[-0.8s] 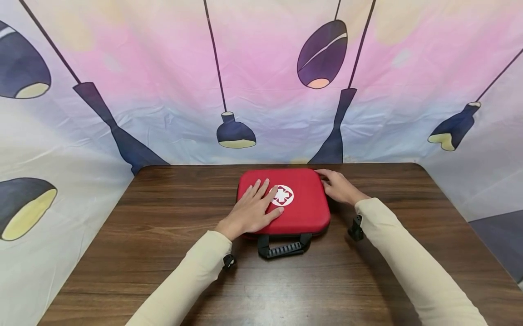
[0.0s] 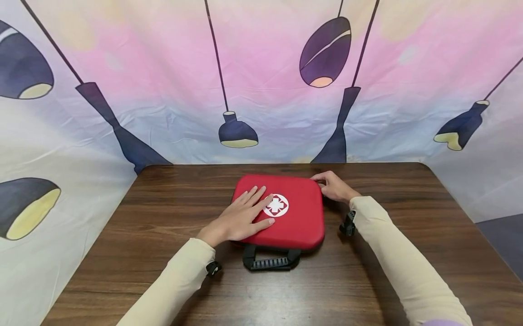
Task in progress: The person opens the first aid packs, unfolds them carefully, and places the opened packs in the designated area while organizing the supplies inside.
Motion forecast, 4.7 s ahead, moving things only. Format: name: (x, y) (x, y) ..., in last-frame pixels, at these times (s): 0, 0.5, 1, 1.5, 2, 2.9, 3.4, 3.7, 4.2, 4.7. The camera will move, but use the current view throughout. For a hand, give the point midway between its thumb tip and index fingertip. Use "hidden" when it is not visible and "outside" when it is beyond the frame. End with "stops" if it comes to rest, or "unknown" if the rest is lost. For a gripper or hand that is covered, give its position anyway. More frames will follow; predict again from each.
right hand: (304, 184) (308, 189) (312, 193) (311, 183) (312, 180) (320, 194) (323, 205) (325, 212) (327, 229) (321, 241)

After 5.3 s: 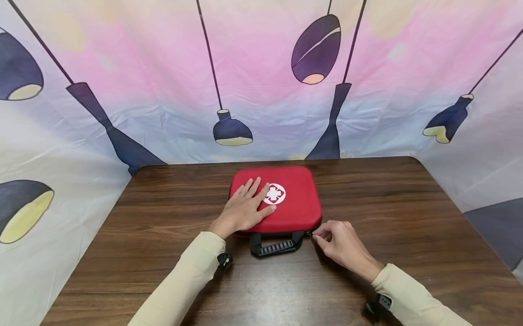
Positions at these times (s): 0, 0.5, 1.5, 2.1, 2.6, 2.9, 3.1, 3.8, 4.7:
left hand: (265, 197) (260, 202) (259, 212) (265, 216) stops
right hand: (309, 239) (313, 229) (307, 185) (304, 180) (306, 187) (306, 187) (307, 189) (312, 203) (315, 227)

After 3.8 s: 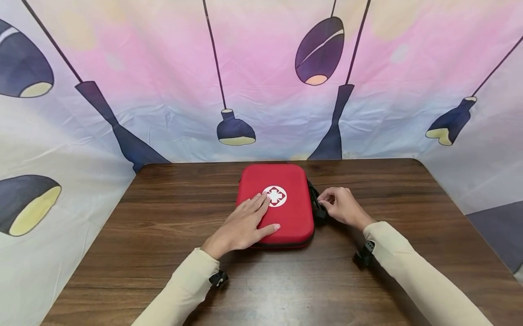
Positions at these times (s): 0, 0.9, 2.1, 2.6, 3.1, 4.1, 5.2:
right hand: (313, 203) (316, 227) (297, 253) (305, 245) (317, 221) (310, 191) (316, 210)

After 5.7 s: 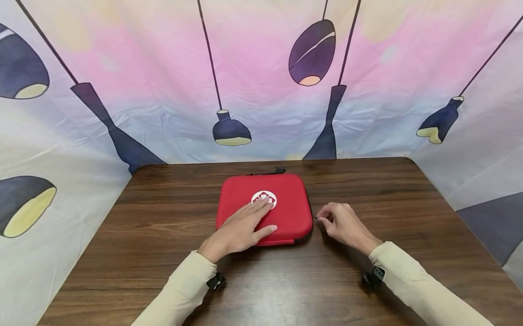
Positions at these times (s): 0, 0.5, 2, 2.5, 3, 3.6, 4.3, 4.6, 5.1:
red first aid case: (264, 207) (265, 208) (262, 208) (259, 218) (268, 227) (275, 224) (277, 220) (277, 216) (277, 215)
right hand: (314, 220) (314, 230) (314, 220) (311, 204) (304, 193) (299, 185) (303, 185) (306, 188) (304, 192)

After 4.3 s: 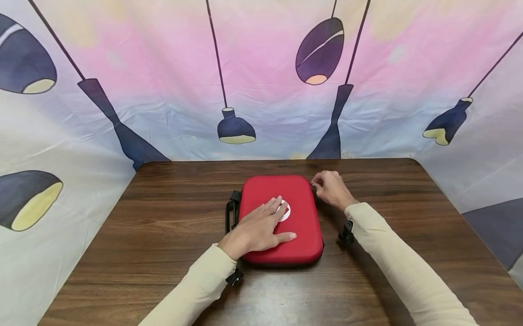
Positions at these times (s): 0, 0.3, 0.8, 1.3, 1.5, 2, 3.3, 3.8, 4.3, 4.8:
red first aid case: (280, 219) (281, 215) (280, 214) (278, 214) (278, 214) (277, 211) (280, 200) (281, 197) (281, 197) (287, 199)
right hand: (307, 185) (311, 188) (308, 192) (306, 201) (303, 208) (298, 210) (297, 208) (289, 206) (280, 196) (297, 190)

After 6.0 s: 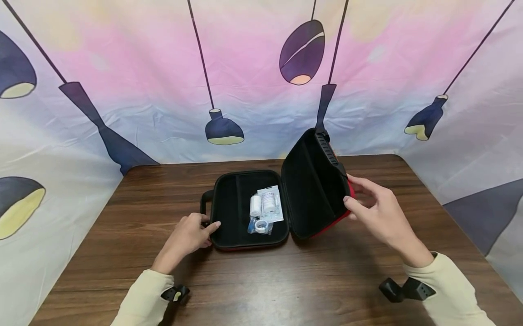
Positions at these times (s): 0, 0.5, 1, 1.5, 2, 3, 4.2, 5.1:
red first aid case: (282, 199) (275, 203) stops
wrapped white bandage roll: (269, 202) (269, 202) (269, 202) (269, 202) (269, 202) (252, 200) (292, 186) (322, 186)
left hand: (208, 223) (194, 224) (190, 225) stops
right hand: (339, 187) (344, 199) (348, 219) (335, 203) (290, 185) (247, 200) (291, 184) (320, 182)

